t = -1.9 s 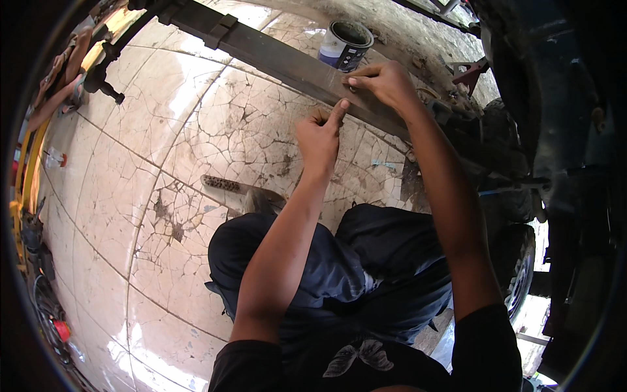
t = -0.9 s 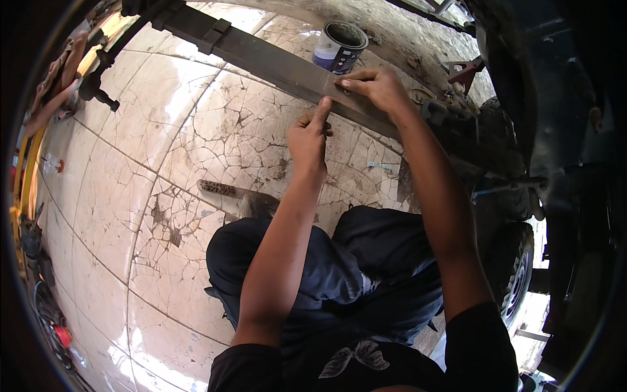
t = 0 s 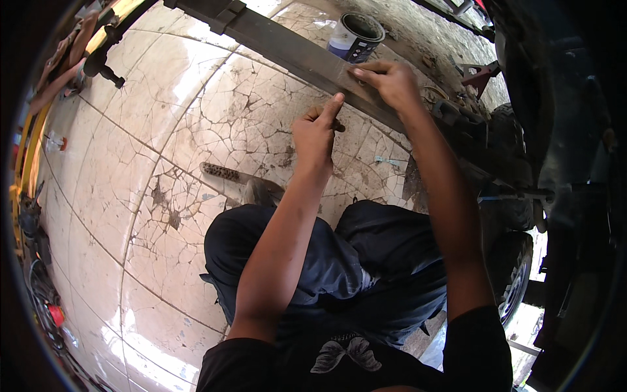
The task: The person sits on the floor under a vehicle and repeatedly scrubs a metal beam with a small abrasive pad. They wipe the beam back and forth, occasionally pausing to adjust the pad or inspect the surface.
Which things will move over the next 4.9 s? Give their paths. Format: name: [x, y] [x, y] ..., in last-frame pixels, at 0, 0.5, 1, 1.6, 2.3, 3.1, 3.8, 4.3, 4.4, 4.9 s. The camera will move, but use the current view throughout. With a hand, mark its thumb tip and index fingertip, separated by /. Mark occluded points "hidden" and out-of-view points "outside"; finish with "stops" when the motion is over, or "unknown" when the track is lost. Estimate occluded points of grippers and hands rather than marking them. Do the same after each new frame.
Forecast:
small brown abrasive pad: [353, 73] [360, 76] [375, 86] [382, 87] [383, 93] [365, 94] [346, 79] [341, 80] [329, 70] [373, 95]
left hand: [340, 96]/[336, 116] [339, 95]/[338, 107] [363, 108]/[359, 115] [365, 110]/[357, 108] [344, 99]/[344, 105] [330, 86]/[340, 102] [320, 88]/[340, 103] [320, 93]/[338, 101] [323, 95]/[341, 101] [326, 97]/[343, 105]
right hand: [354, 74]/[357, 70] [361, 78]/[365, 72] [374, 86]/[379, 83] [381, 88]/[385, 84] [385, 97]/[388, 91] [370, 100]/[367, 88] [345, 82]/[346, 71] [343, 85]/[345, 76] [330, 77]/[332, 66] [374, 99]/[373, 88]

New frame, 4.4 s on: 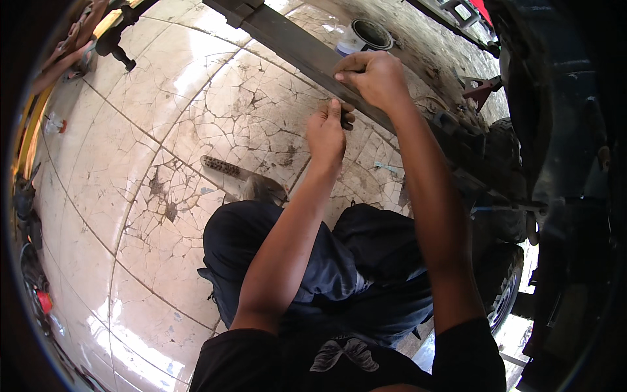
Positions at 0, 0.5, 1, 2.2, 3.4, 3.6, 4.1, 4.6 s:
small brown abrasive pad: [340, 73] [381, 102] [356, 84] [363, 90] [355, 84] [390, 107] [346, 82] [352, 85]
left hand: [332, 98]/[349, 106] [335, 100]/[351, 109] [336, 103]/[352, 114] [335, 102]/[346, 114] [311, 88]/[315, 98] [314, 89]/[316, 99] [313, 88]/[314, 96] [322, 92]/[325, 103]
right hand: [341, 81]/[344, 70] [382, 106]/[381, 96] [363, 89]/[363, 79] [366, 96]/[366, 86] [358, 91]/[359, 81] [385, 109]/[386, 101] [348, 86]/[349, 76] [356, 90]/[357, 82]

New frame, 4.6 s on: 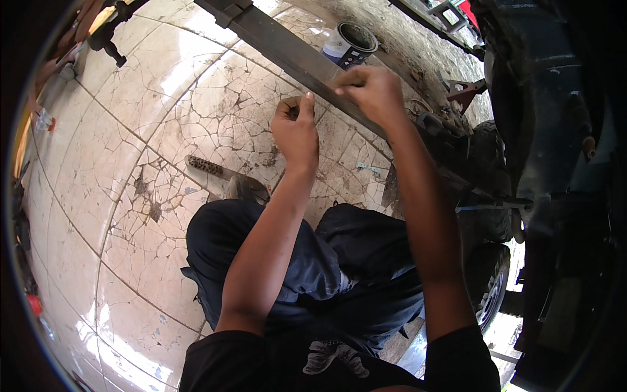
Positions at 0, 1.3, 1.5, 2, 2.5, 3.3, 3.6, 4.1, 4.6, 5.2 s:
small brown abrasive pad: [336, 85] [358, 98] [335, 84] [367, 102] [361, 95] [362, 92] [369, 105] [369, 104] [369, 109] [374, 107]
left hand: [306, 92]/[308, 102] [323, 97]/[320, 105] [321, 97]/[318, 106] [320, 97]/[319, 105] [320, 97]/[321, 107] [323, 101]/[323, 110] [323, 103]/[320, 110] [323, 104]/[323, 112] [325, 104]/[323, 110] [329, 103]/[326, 110]
right hand: [340, 90]/[341, 83] [356, 103]/[359, 94] [338, 91]/[341, 81] [364, 106]/[367, 98] [363, 96]/[362, 89] [364, 97]/[363, 90] [370, 107]/[369, 100] [368, 106]/[367, 100] [368, 113]/[369, 105] [374, 110]/[374, 103]

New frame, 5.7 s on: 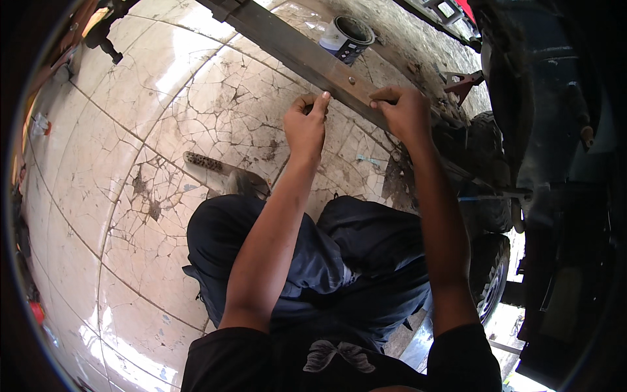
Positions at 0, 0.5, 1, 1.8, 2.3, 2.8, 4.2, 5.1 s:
small brown abrasive pad: [373, 100] [371, 88] [365, 93] [371, 87] [374, 80] [369, 85] [365, 95] [371, 84]
right hand: [373, 101]/[373, 94] [369, 93]/[368, 87] [367, 94]/[367, 87] [369, 91]/[368, 85] [370, 83]/[370, 78] [367, 91]/[367, 87] [367, 97]/[366, 90] [371, 91]/[369, 86]

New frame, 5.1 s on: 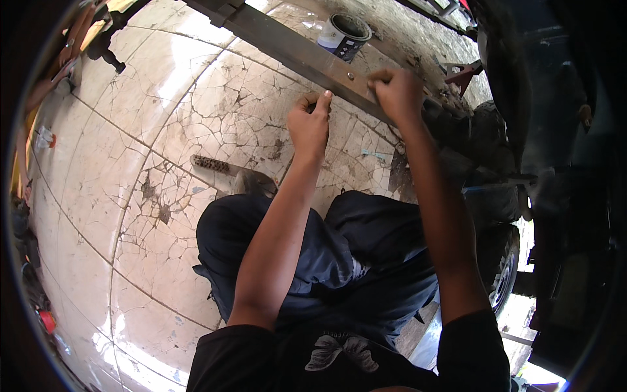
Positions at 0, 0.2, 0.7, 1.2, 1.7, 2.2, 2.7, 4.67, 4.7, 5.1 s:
small brown abrasive pad: [371, 79] [366, 87] [372, 95] [373, 89] [357, 84] [359, 84] [362, 84] [347, 60] [349, 61] [341, 59]
right hand: [372, 87]/[370, 82] [369, 88]/[367, 83] [372, 96]/[370, 91] [370, 93]/[371, 85] [359, 86]/[362, 80] [356, 86]/[358, 79] [356, 87]/[360, 79] [346, 63]/[348, 58] [346, 63]/[349, 59] [336, 63]/[339, 59]

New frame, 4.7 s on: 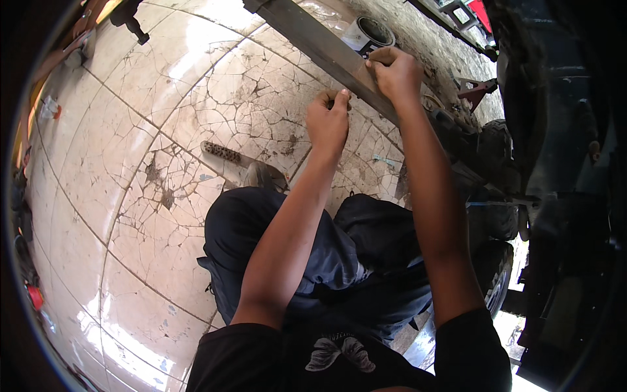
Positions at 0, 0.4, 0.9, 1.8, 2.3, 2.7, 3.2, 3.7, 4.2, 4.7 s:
small brown abrasive pad: [370, 62] [362, 59] [355, 70] [358, 62] [356, 64] [356, 60] [356, 61] [350, 68] [355, 60] [354, 66]
left hand: [341, 91]/[343, 100] [339, 88]/[341, 97] [339, 84]/[341, 93] [334, 86]/[337, 94] [333, 83]/[336, 91] [330, 82]/[334, 89] [326, 84]/[331, 91] [326, 79]/[331, 86] stops
right hand: [367, 64]/[370, 60] [357, 62]/[360, 58] [359, 68]/[361, 65] [355, 64]/[359, 60] [356, 64]/[358, 62] [353, 60]/[364, 57] [348, 63]/[360, 64] [344, 69]/[356, 69] [347, 60]/[359, 62] [350, 63]/[362, 66]

